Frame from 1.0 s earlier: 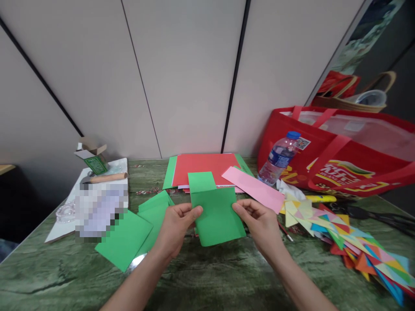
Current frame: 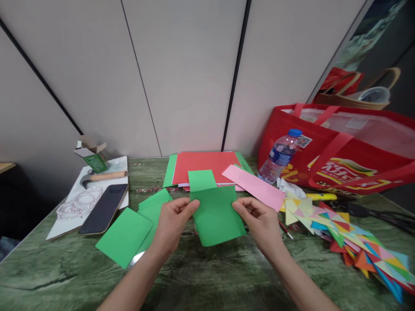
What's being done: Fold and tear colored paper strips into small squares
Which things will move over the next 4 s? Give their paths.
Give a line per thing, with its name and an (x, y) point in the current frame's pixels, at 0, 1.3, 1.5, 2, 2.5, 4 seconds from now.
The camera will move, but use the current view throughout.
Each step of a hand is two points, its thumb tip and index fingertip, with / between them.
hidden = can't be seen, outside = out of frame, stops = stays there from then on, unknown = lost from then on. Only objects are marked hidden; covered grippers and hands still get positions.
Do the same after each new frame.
green paper strip: (217, 216) (219, 209) (220, 206) (220, 206) (223, 201) (210, 234)
left hand: (200, 203)/(197, 214) (207, 204)/(200, 219) (212, 209)/(214, 216) (214, 214)/(214, 219) (212, 208)/(215, 218) (201, 222)/(190, 235)
right hand: (234, 204)/(234, 208) (234, 202)/(234, 205) (236, 201)/(236, 203) (237, 200)/(236, 202) (240, 199)/(240, 199) (230, 217)/(228, 221)

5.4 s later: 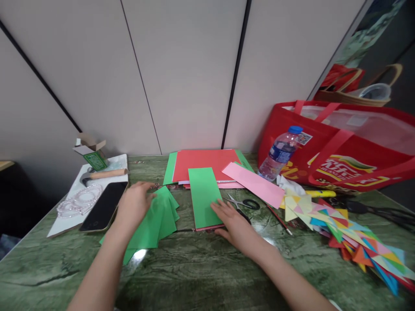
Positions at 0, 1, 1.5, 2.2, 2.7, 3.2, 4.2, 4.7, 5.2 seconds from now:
green paper strip: (206, 198) (194, 209) (214, 222) (210, 230) (211, 229) (213, 230) (213, 225) stops
left hand: (161, 194)/(162, 188) (191, 194)/(195, 190) (206, 207)/(213, 204) (205, 205)/(205, 200) (206, 206)/(206, 199) (207, 207)/(206, 198) (202, 202)/(203, 199) stops
right hand: (219, 228)/(208, 206) (211, 235)/(203, 239) (224, 207)/(222, 208) (220, 213)/(214, 209) (221, 213)/(214, 207) (222, 212)/(216, 207) (224, 211)/(223, 203) stops

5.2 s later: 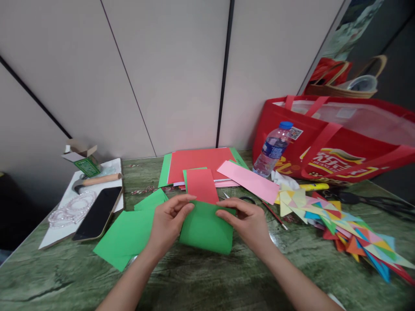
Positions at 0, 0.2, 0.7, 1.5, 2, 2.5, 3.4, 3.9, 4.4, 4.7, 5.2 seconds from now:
green paper strip: (207, 227) (208, 227) (205, 230) (208, 239) (210, 215) (208, 214) (210, 214) (209, 215) (212, 209) (212, 209) (214, 205)
left hand: (194, 205)/(196, 199) (195, 206)/(196, 197) (196, 209)/(198, 204) (201, 214)/(202, 204) (205, 214)/(204, 200) (202, 211)/(202, 203) (195, 203)/(196, 207) (191, 200)/(188, 213) (202, 207)/(201, 221) (202, 208)/(203, 218) (207, 214)/(209, 220)
right hand: (217, 211)/(216, 207) (218, 211)/(216, 207) (217, 214)/(213, 207) (213, 220)/(214, 226) (223, 202)/(223, 203) (224, 202)/(223, 204) (225, 201)/(224, 203) (224, 203)/(224, 204) (228, 199)/(228, 200) stops

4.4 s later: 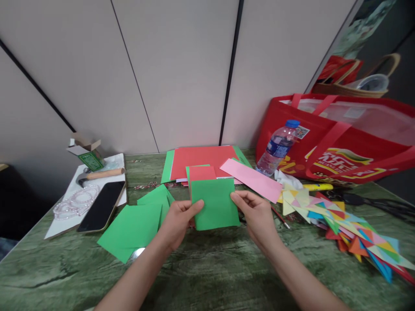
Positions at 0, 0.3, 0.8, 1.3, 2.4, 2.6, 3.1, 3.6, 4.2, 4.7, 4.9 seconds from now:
green paper strip: (215, 204) (215, 204) (218, 200) (219, 198) (214, 243) (215, 235) (217, 232) (222, 233) (182, 219) (145, 226) (136, 224)
red paper strip: (202, 174) (202, 174) (202, 174) (202, 174) (202, 174) (202, 174) (202, 174) (202, 174) (202, 174) (205, 195) (205, 187)
left hand: (206, 202)/(204, 216) (206, 202)/(206, 213) (211, 209)/(213, 215) (212, 207)/(219, 211) (210, 226)/(203, 244) (208, 224)/(199, 242) (208, 221)/(199, 239) (198, 219)/(190, 228) (169, 201)/(166, 213) (154, 192)/(156, 184) (185, 190)/(189, 194)
right hand: (232, 195)/(231, 196) (230, 195)/(230, 196) (233, 193)/(232, 194) (235, 192)/(235, 192) (221, 216)/(215, 219) (229, 206)/(223, 208) (230, 201)/(227, 194) (223, 207)/(223, 207) (216, 211)/(212, 207) (216, 221)/(207, 211) (218, 209)/(210, 207)

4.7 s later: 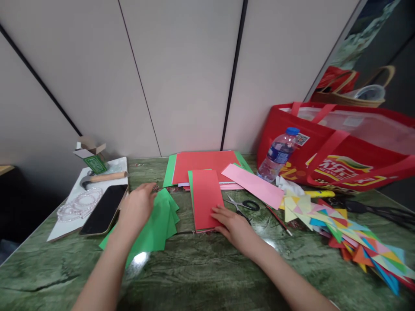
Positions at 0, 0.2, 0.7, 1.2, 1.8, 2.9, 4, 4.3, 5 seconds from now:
red paper strip: (208, 200) (208, 192) (200, 214) (214, 222) (213, 231) (216, 232) (217, 234) (216, 235) (216, 226)
left hand: (157, 195)/(159, 188) (188, 194)/(192, 199) (199, 201)/(202, 194) (202, 202)/(214, 209) (209, 209)/(208, 199) (209, 210)/(207, 204) (210, 211)/(207, 205) (211, 213)/(208, 207) (215, 220)/(210, 209)
right hand: (218, 226)/(209, 216) (220, 215)/(212, 212) (212, 227)/(211, 231) (226, 208)/(224, 210) (223, 213)/(217, 209) (224, 212)/(221, 208) (224, 212)/(222, 210) (223, 214)/(219, 212) (225, 209)/(225, 214)

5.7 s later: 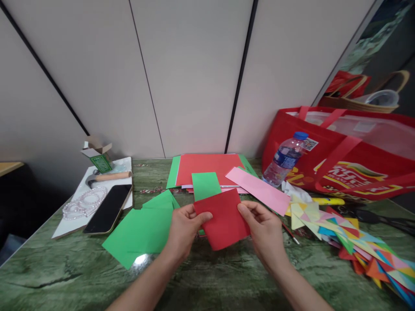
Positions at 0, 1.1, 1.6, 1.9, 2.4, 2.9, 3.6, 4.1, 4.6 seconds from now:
red paper strip: (222, 219) (225, 219) (223, 221) (220, 224) (227, 212) (228, 209) (230, 199) (225, 202) (216, 245)
left hand: (215, 214)/(212, 206) (204, 206)/(203, 224) (201, 206)/(195, 228) (196, 202)/(195, 224) (218, 211)/(215, 231) (217, 212)/(211, 234) (225, 216)/(229, 223) (216, 208)/(222, 213) (216, 230)/(210, 249)
right hand: (240, 206)/(238, 205) (242, 206)/(240, 205) (240, 206)/(238, 207) (238, 207)/(236, 208) (245, 202)/(242, 202) (246, 199)/(243, 199) (248, 194)/(246, 194) (242, 198)/(239, 199) (224, 225)/(216, 221)

